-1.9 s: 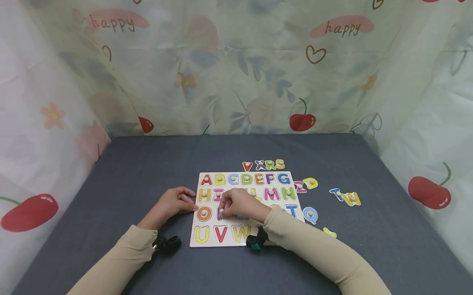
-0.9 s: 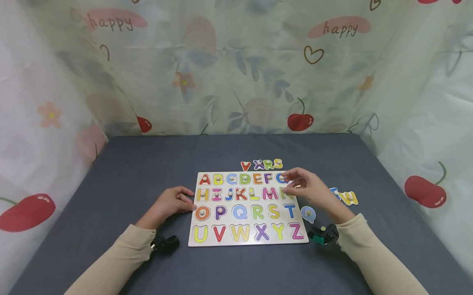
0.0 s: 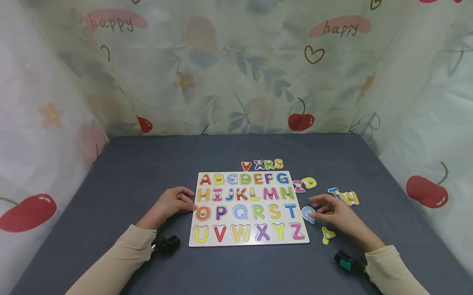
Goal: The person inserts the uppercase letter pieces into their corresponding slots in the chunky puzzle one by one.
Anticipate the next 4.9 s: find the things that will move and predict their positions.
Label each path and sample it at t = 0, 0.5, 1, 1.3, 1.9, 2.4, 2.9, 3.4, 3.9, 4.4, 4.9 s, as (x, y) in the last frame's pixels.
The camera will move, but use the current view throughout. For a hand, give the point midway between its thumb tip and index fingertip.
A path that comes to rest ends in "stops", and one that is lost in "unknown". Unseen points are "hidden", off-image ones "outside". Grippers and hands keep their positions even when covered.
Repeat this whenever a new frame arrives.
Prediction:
light blue letter Q piece: (308, 215) (308, 214) (301, 198) (277, 188) (240, 208) stops
right hand: (307, 205) (304, 211) (298, 195) (276, 187) (241, 204) (239, 210) (238, 211) (249, 202) (299, 181) (305, 165) (275, 153)

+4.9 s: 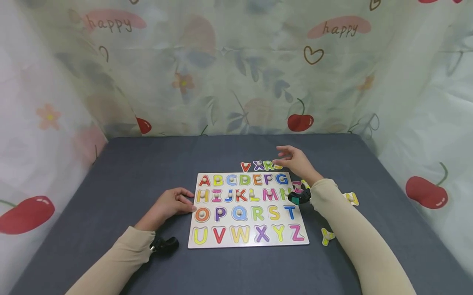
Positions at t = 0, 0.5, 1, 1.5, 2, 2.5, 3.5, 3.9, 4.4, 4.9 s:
green letter R piece: (268, 166) (268, 165) (269, 164) (271, 157) (259, 198) (257, 212) stops
right hand: (274, 154) (266, 160) (266, 162) (269, 157) (258, 195) (255, 209) (255, 210) (281, 194) (325, 178) (337, 178)

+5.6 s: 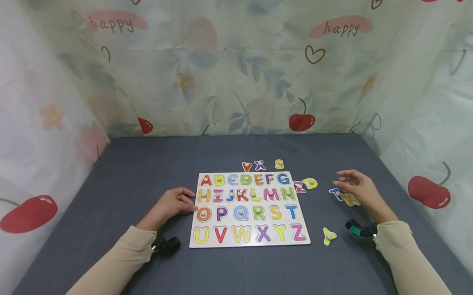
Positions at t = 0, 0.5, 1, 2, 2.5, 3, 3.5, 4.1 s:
yellow letter S piece: (279, 165) (279, 165) (279, 164) (276, 177) (274, 209) stops
right hand: (331, 177) (291, 161) (277, 162) (275, 178) (274, 206) (273, 211) (272, 211) (282, 199)

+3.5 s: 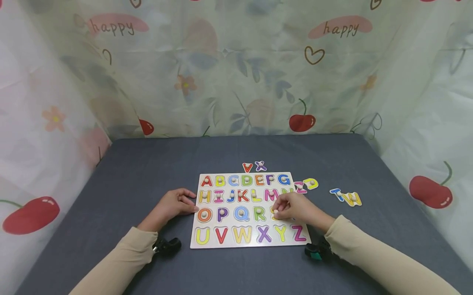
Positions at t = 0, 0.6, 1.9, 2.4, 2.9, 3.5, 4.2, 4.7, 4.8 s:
right hand: (273, 211) (283, 199) (331, 193) (340, 188) (325, 172) (307, 165) (327, 169) (333, 191) (333, 192)

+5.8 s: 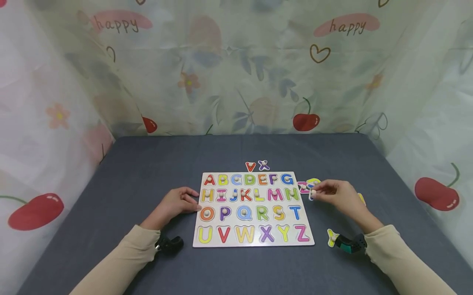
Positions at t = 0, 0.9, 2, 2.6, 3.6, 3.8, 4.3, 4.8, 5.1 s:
blue letter T piece: (311, 192) (295, 211) stops
yellow letter U piece: (314, 181) (314, 181) (314, 181) (314, 181) (313, 184) (313, 182) (275, 185) (221, 216) (205, 233)
right hand: (310, 191) (292, 210) (305, 201) (317, 175) (311, 181) (311, 180) (275, 185) (223, 217) (208, 231)

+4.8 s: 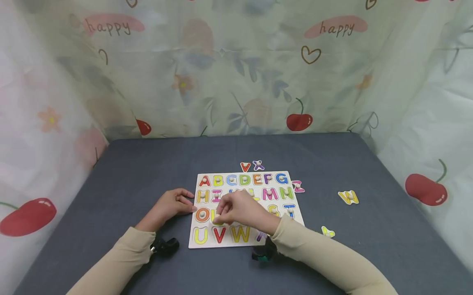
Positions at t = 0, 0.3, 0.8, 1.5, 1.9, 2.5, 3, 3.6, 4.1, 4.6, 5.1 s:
yellow letter U piece: (217, 216) (201, 234) stops
red letter V piece: (245, 167) (245, 167) (245, 167) (245, 167) (245, 167) (245, 167) (245, 167) (245, 166) (231, 166) (219, 223) (219, 235)
right hand: (218, 217) (204, 231) (199, 234) (199, 234) (201, 231) (259, 174) (248, 157) (243, 165) (232, 166) (219, 217) (217, 230)

